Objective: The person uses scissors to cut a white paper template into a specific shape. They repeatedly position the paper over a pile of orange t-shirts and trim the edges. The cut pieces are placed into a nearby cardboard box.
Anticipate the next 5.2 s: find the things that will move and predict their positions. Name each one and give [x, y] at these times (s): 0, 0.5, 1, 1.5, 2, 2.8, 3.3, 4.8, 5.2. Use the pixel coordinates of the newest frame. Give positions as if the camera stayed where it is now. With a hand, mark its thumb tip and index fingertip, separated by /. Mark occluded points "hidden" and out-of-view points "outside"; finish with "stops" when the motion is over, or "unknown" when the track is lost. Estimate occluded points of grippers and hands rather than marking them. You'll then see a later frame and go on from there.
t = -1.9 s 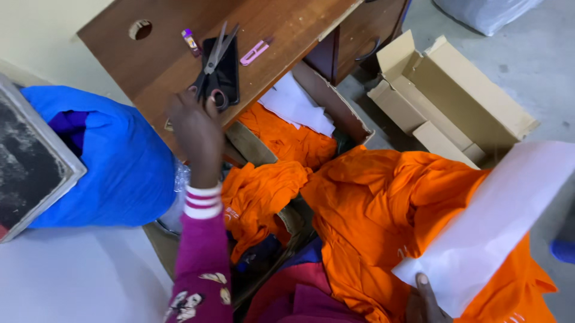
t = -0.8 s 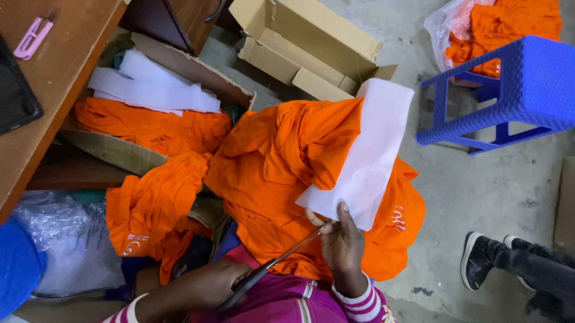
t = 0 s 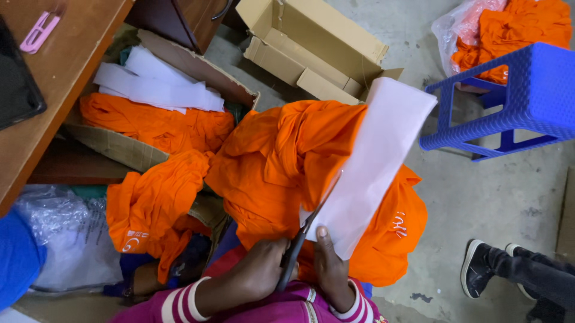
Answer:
black-handled scissors: [304, 231] [312, 202] [312, 208] [307, 208] [319, 183] [371, 76] [226, 87] [285, 247] [281, 245]
white paper sheet: [370, 166] [359, 163] [380, 166] [370, 176] [353, 184] [321, 156] [313, 143] [357, 203] [362, 204]
orange t-shirt: [292, 153] [284, 155] [296, 154] [290, 153] [285, 146] [348, 166] [330, 153] [307, 160] [303, 160]
left hand: [295, 271]/[290, 268] [305, 252]/[292, 252] [288, 243]/[284, 242] [289, 247]/[290, 237] [308, 224]/[298, 219] [357, 121]/[348, 95] [287, 115]/[285, 109] [263, 280]/[263, 272] [264, 279]/[262, 266]
right hand: [325, 234]/[320, 225] [319, 237]/[324, 214] [348, 255]/[354, 210] [326, 220]/[329, 199] [317, 219]/[313, 236] [338, 225]/[328, 243] [333, 206]/[322, 201] [353, 222]/[343, 236] [357, 224]/[343, 238]

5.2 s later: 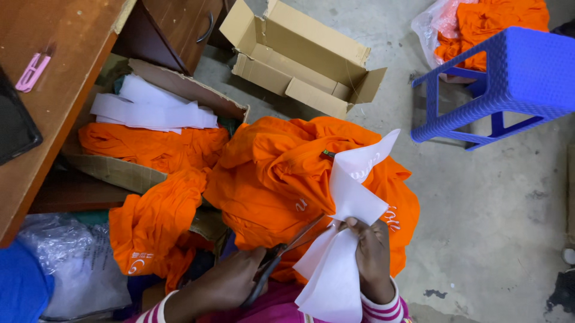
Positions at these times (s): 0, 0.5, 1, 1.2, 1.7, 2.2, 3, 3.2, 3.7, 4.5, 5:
black-handled scissors: [280, 250] [295, 239] [281, 236] [279, 237] [279, 263] [283, 253] [282, 243] [282, 250] [285, 258] [286, 256] [293, 261]
white paper sheet: [352, 202] [334, 212] [341, 221] [339, 221] [337, 226] [332, 232] [342, 230] [344, 225] [346, 234] [352, 236] [359, 219]
orange t-shirt: [292, 166] [287, 166] [295, 165] [296, 166] [298, 169] [293, 177] [295, 179] [297, 178] [295, 184] [298, 182] [289, 186]
left hand: [266, 286]/[263, 274] [277, 277]/[270, 272] [254, 260]/[245, 256] [244, 256]/[238, 252] [246, 296]/[250, 284] [263, 294]/[258, 281] [245, 267]/[245, 264] [251, 285]/[250, 275] [262, 293]/[258, 286] [260, 287]/[259, 280] [272, 297]/[272, 271]
right hand: [350, 222]/[338, 237] [325, 237]/[312, 244] [354, 261]/[339, 229] [329, 243]/[337, 252] [333, 241]/[319, 250] [319, 252]/[310, 258] [347, 256]/[337, 234] [335, 245]/[332, 252] [325, 258]/[336, 271] [341, 267]/[336, 250] [347, 238]/[340, 235]

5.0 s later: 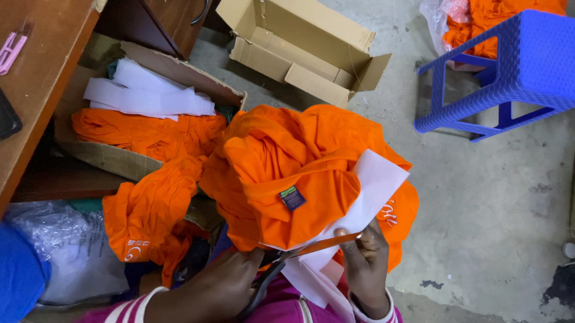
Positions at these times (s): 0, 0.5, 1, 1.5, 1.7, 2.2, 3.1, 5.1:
black-handled scissors: [287, 255] [291, 249] [294, 233] [287, 239] [279, 241] [271, 201] [60, 220] hidden
white paper sheet: [355, 215] [346, 214] [328, 228] [313, 242] [303, 247] [291, 255] [240, 265] [337, 75]
orange t-shirt: [283, 179] [274, 176] [270, 173] [267, 172] [263, 173] [259, 167] [117, 217] [146, 200]
left hand: [265, 291]/[265, 264] [279, 277]/[279, 255] [273, 256]/[262, 253] [257, 273]/[253, 266] [249, 283]/[248, 277] [266, 241]/[266, 234] [61, 255]/[53, 260] unknown
right hand: [342, 234]/[335, 231] [323, 245]/[316, 246] [309, 256]/[309, 232] [317, 248]/[317, 225] [305, 250]/[310, 264] [293, 254]/[299, 240] [258, 289]/[261, 285] [322, 71]/[334, 62]

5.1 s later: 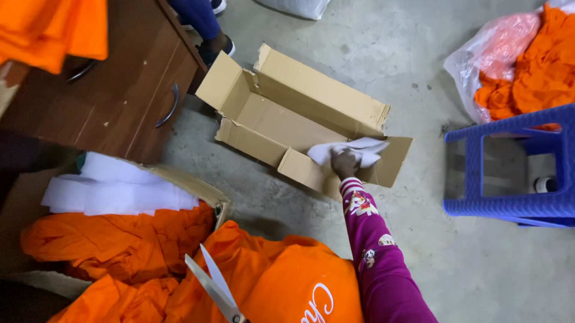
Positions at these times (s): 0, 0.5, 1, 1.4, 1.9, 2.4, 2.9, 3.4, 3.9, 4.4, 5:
white paper sheet: [350, 151] [360, 193] stops
orange t-shirt: [287, 287] [287, 287] outside outside outside outside outside outside outside outside outside
long open cardboard box: [301, 121] [326, 144] [315, 209] stops
right hand: [328, 159]/[344, 146] [368, 194]/[363, 186] [381, 318]/[367, 303] outside outside outside outside outside outside outside outside

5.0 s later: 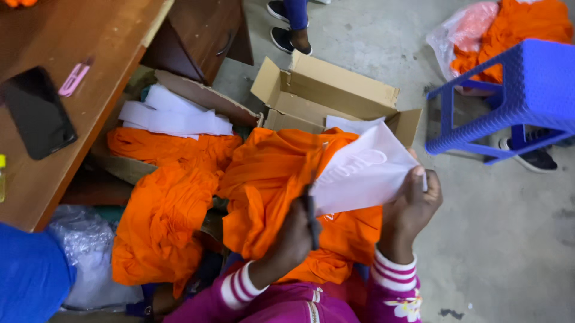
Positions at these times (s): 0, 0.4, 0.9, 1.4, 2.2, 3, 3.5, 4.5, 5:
black-handled scissors: [309, 193] [257, 156] [244, 174] [208, 176] [175, 163] [334, 79] [293, 159] [270, 259] [293, 243]
white paper sheet: [364, 172] [339, 189] [321, 206] [307, 202] [304, 170] [358, 161] [345, 167] [350, 171] [349, 175]
orange t-shirt: [279, 184] [291, 178] [297, 169] [293, 164] [295, 190] [305, 171] [282, 164] [287, 171] [282, 170]
left hand: [312, 219]/[315, 209] [274, 192]/[269, 180] [262, 217]/[258, 207] [243, 200]/[241, 187] [220, 171]/[221, 170] [332, 124]/[316, 101] [307, 179]/[302, 163] [253, 301]/[242, 296] [286, 284]/[279, 284]
right hand: [418, 172]/[406, 179] [411, 187]/[400, 185] [392, 200]/[399, 178] [377, 194]/[373, 196] [361, 194]/[367, 206] [345, 244]/[345, 228] [324, 242]/[325, 226] [328, 225]/[324, 240] [317, 236]/[319, 236]

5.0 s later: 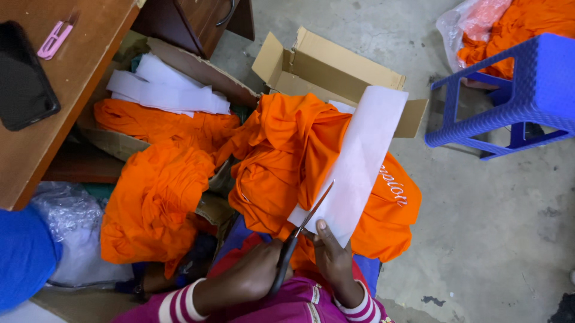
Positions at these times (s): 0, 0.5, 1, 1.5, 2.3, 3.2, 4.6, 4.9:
black-handled scissors: [296, 233] [307, 197] [308, 188] [308, 186] [303, 128] [110, 51] [308, 50] [281, 65]
white paper sheet: [358, 166] [339, 164] [339, 163] [344, 162] [286, 196] [313, 145] [308, 149] [317, 151]
white paper strip: hidden hidden hidden hidden [330, 161] [176, 101] [157, 86] [157, 86]
orange t-shirt: [287, 157] [282, 151] [279, 150] [279, 148] [270, 137] [271, 145] [276, 156] [285, 171]
left hand: [287, 276]/[281, 275] [302, 242]/[294, 240] [304, 234]/[299, 228] [304, 232]/[298, 225] [308, 168]/[292, 182] [169, 108]/[160, 107] [317, 94]/[307, 76] [309, 104]/[294, 98]
right hand: [321, 227]/[322, 228] [322, 248]/[318, 237] [322, 251]/[320, 240] [323, 251]/[322, 237] [317, 245]/[317, 235] [316, 224]/[309, 222] [289, 228]/[293, 215] [338, 204]/[337, 221]

